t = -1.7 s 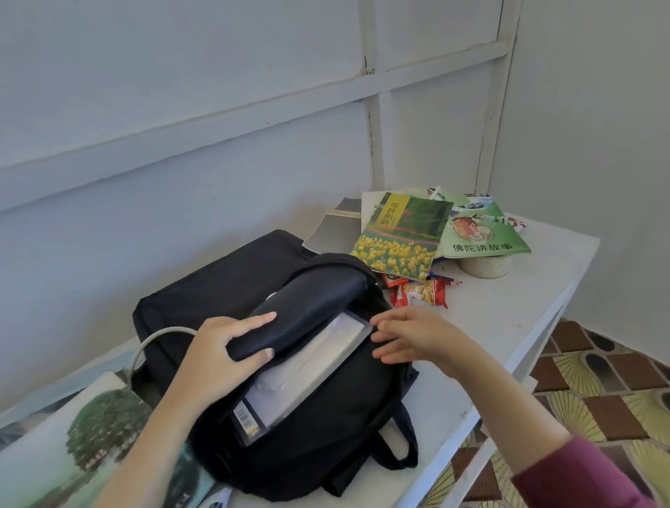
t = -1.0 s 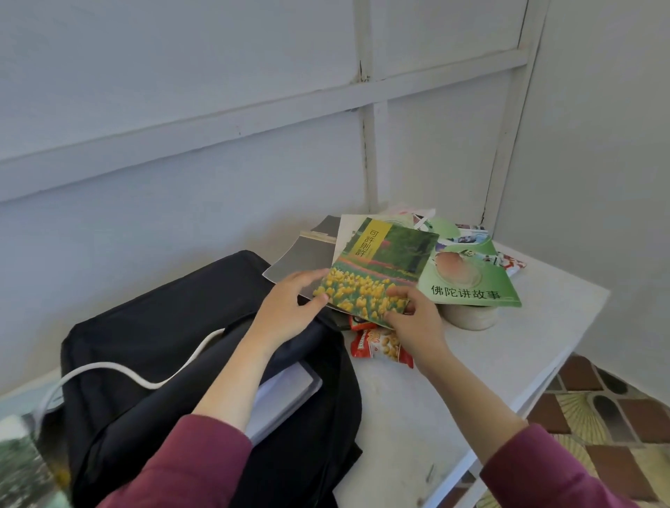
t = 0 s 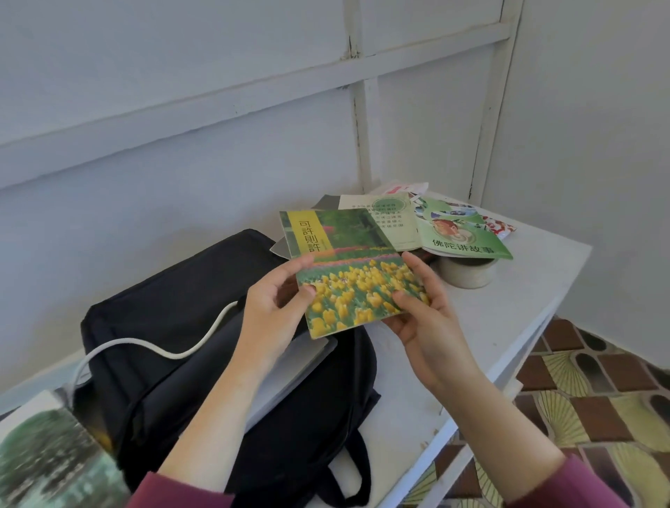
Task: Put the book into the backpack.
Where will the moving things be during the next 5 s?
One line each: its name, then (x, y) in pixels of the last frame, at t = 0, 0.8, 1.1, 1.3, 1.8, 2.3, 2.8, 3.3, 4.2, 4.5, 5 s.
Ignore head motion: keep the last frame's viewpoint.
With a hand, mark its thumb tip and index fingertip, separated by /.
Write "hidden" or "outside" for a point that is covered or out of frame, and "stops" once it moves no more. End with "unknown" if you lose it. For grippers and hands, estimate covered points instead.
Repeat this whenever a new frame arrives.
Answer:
black backpack: (225, 367) (220, 372) (226, 369) (224, 365) (228, 371) (236, 367) (239, 367) (245, 369) (228, 349) stops
book with yellow tulip cover: (351, 271) (339, 359) (344, 408) (325, 449) (259, 373) (255, 373) (250, 359) (242, 338) hidden hidden hidden
pale green book with Chinese text: (424, 224) (424, 224) (424, 224) (424, 224) (424, 224) (424, 224) (424, 224) (424, 224) (424, 224) (415, 222) (405, 232)
left hand: (312, 287)/(318, 255) (267, 369)/(276, 333) (232, 382)/(257, 364) (214, 365)/(241, 349) (206, 351)/(226, 332) (198, 343)/(222, 314) (196, 335)/(215, 308) (192, 332)/(214, 304) (320, 261)/(323, 259) (348, 259)/(345, 233) (342, 245)/(337, 233)
right hand: (392, 291)/(396, 254) (403, 394)/(393, 345) (429, 425)/(403, 384) (422, 436)/(383, 400) (330, 352)/(325, 324) (283, 407)/(274, 360) (254, 398)/(267, 344) (244, 365)/(251, 325) (401, 247)/(409, 216) (394, 250)/(395, 232) (404, 255)/(415, 222)

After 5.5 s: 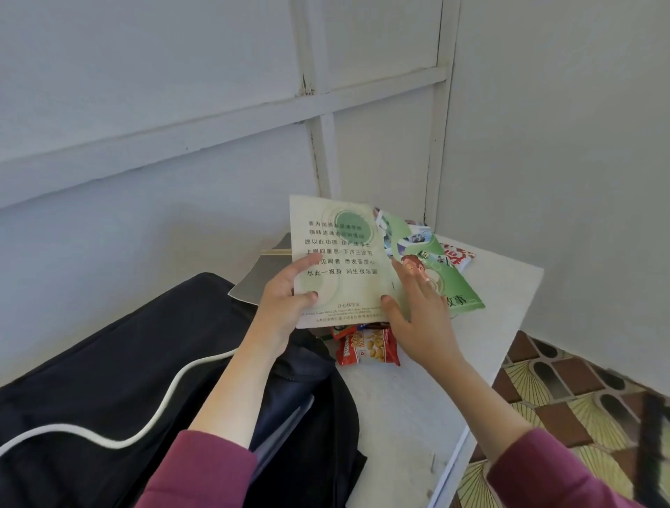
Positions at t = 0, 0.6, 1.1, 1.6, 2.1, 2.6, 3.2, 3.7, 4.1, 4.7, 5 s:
black backpack: (183, 403) (183, 403) (183, 403) (183, 403) (196, 417) (193, 419) (197, 431) (202, 433) (207, 439) (209, 442) (210, 446)
pale green book with Chinese text: (372, 262) (377, 236) (318, 286) (338, 363) (341, 455) (280, 467) (241, 422) (222, 413) (213, 414) (203, 407) (211, 403)
left hand: (316, 299)/(324, 257) (333, 294)/(334, 247) (306, 326)/(293, 262) outside/(274, 439) (164, 488)/(209, 456) (120, 443)/(159, 421) (117, 454)/(155, 428) (107, 434)/(143, 412) (103, 431)/(138, 411) (101, 419)/(133, 404) (106, 416)/(138, 397)
right hand: (383, 292)/(396, 255) (397, 285)/(422, 219) (400, 337)/(392, 315) (405, 419)/(400, 366) (425, 504)/(403, 454) (373, 475)/(344, 431) (285, 415)/(295, 372) (226, 457)/(230, 399) (191, 495)/(200, 429) (172, 480)/(180, 412) (177, 479)/(182, 417)

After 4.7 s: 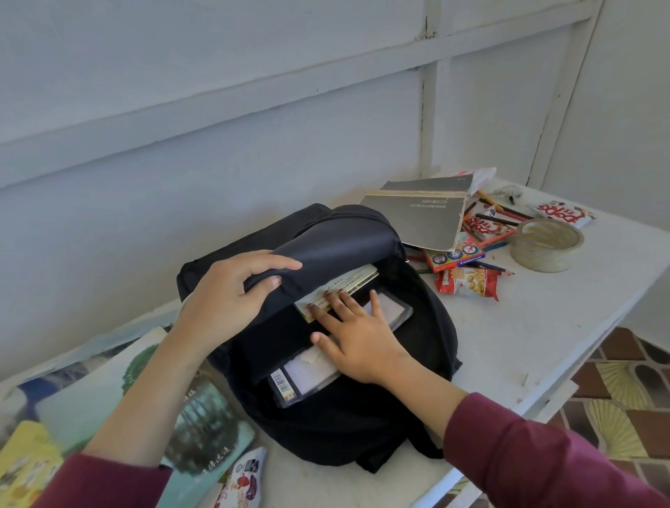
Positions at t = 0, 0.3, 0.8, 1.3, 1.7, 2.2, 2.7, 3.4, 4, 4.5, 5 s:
black backpack: (317, 335) (317, 338) (316, 334) (301, 324) (301, 324) (301, 324) (301, 324) (301, 324) (296, 325) stops
gray book: (421, 212) (421, 212) (421, 212) (414, 213) (412, 216) (414, 191) (430, 207) (447, 303) (471, 354) (447, 375) (418, 373)
left hand: (276, 275)/(304, 264) (276, 276)/(302, 264) (336, 277)/(351, 252) (386, 232)/(383, 214) (385, 239)/(380, 213) (372, 208)/(376, 186) (381, 202)/(387, 171) (394, 272)/(369, 228) (344, 384)/(344, 355) (291, 309)/(327, 291) (306, 313)/(330, 287)
right hand: (313, 333)/(309, 298) (314, 336)/(312, 300) (433, 267)/(417, 264) (447, 217)/(440, 203) (457, 216)/(442, 204) (463, 174)/(455, 131) (497, 186)/(491, 144) (505, 331)/(480, 280) (536, 398)/(522, 344) (521, 415)/(503, 361) (489, 398)/(467, 348)

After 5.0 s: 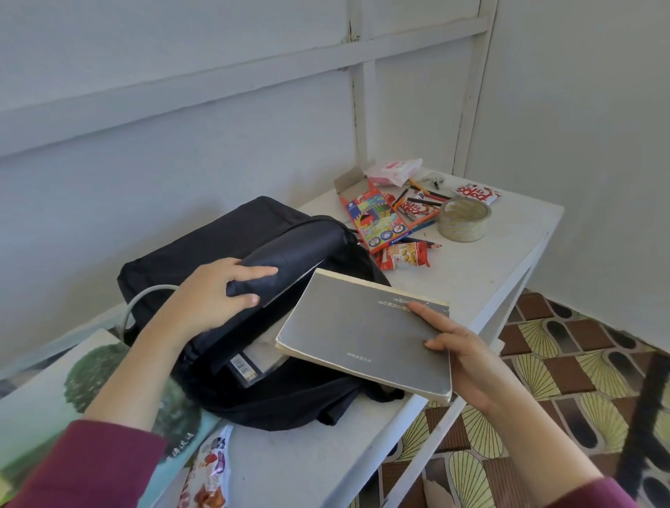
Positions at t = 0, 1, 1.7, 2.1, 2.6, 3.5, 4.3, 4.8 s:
black backpack: (251, 316) (261, 312) (264, 305) (265, 300) (268, 304) (255, 328) stops
gray book: (366, 334) (281, 286) (282, 269) (283, 269) hidden hidden hidden hidden
teal book with tree cover: (94, 408) (94, 408) (94, 408) (94, 408) (94, 408) (127, 422) (156, 420) (119, 363)
left hand: (259, 293)/(280, 266) (236, 263)/(260, 233) (232, 261)/(257, 232) (231, 262)/(252, 225) (232, 285)/(247, 253) (55, 501)/(54, 456) (54, 496)/(49, 442) outside
right hand: (425, 344)/(405, 306) (287, 315)/(280, 292) (276, 293)/(277, 257) (274, 301)/(276, 265) (264, 323)/(266, 304) (143, 433)/(137, 400) (143, 429)/(137, 379) (135, 385)/(95, 338)

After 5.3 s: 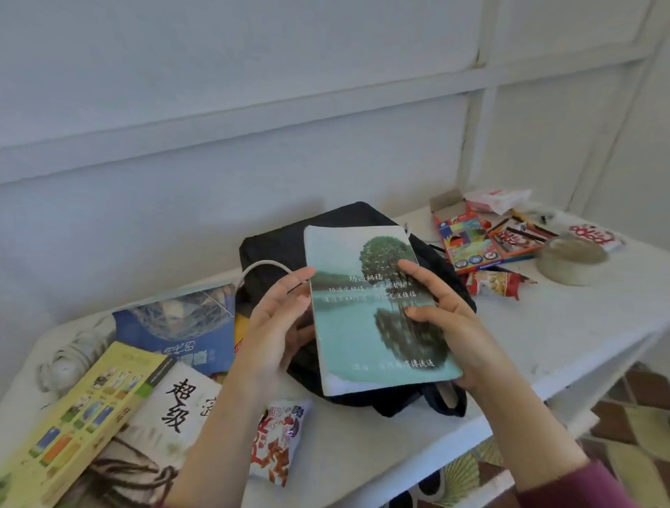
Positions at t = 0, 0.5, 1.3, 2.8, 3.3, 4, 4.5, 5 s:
black backpack: (340, 299) (340, 299) (351, 298) (366, 285) (367, 284) (371, 278) (370, 275) (369, 283)
teal book with tree cover: (379, 308) (482, 318) (452, 343) (378, 285) (369, 281) (371, 271) stops
left hand: (309, 299)/(321, 277) (376, 337)/(397, 329) (351, 292)/(372, 277) (335, 251)/(359, 228) (334, 252)/(361, 229) (336, 250)/(361, 225) (332, 247)/(355, 222) (330, 251)/(351, 227)
right hand: (403, 315)/(393, 266) (506, 334)/(499, 286) (484, 342)/(457, 297) (422, 286)/(416, 270) (397, 281)/(402, 257) (356, 308)/(341, 282) (361, 293)/(356, 262) (377, 289)/(377, 257)

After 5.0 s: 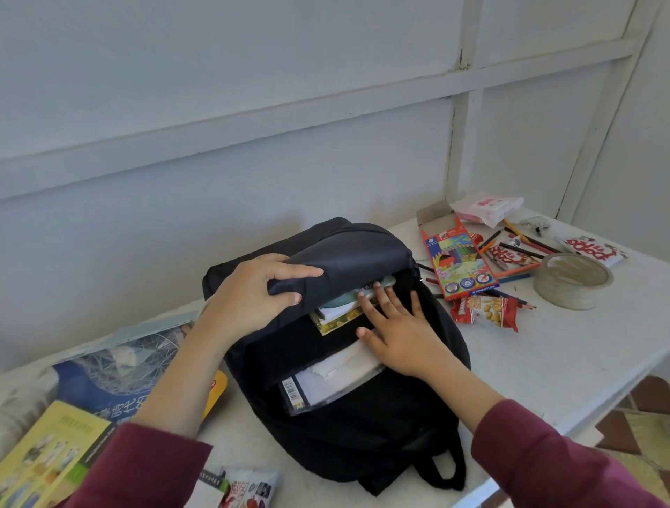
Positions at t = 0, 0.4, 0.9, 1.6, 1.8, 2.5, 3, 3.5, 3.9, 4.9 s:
black backpack: (337, 351) (334, 360) (298, 401) (298, 401) (298, 401) (298, 401) (298, 401) (298, 401) (298, 401) (314, 362)
teal book with tree cover: (351, 300) hidden hidden hidden hidden hidden hidden hidden hidden (363, 322)
white and green book with keychain picture: outside outside outside outside outside outside outside (306, 470) (447, 398) (493, 430)
left hand: (301, 290)/(322, 264) (284, 350)/(294, 312) outside outside outside outside (85, 418)/(62, 371) (276, 373)/(287, 335) (337, 323)/(329, 309) (310, 303)/(337, 284)
right hand: (359, 325)/(359, 287) (305, 408)/(299, 395) (169, 490)/(156, 473) (138, 462)/(106, 445) (125, 448)/(88, 430) (170, 399)/(125, 392) (260, 363)/(234, 331) (410, 376)/(391, 331) (522, 402)/(515, 354) (556, 438)/(549, 387)

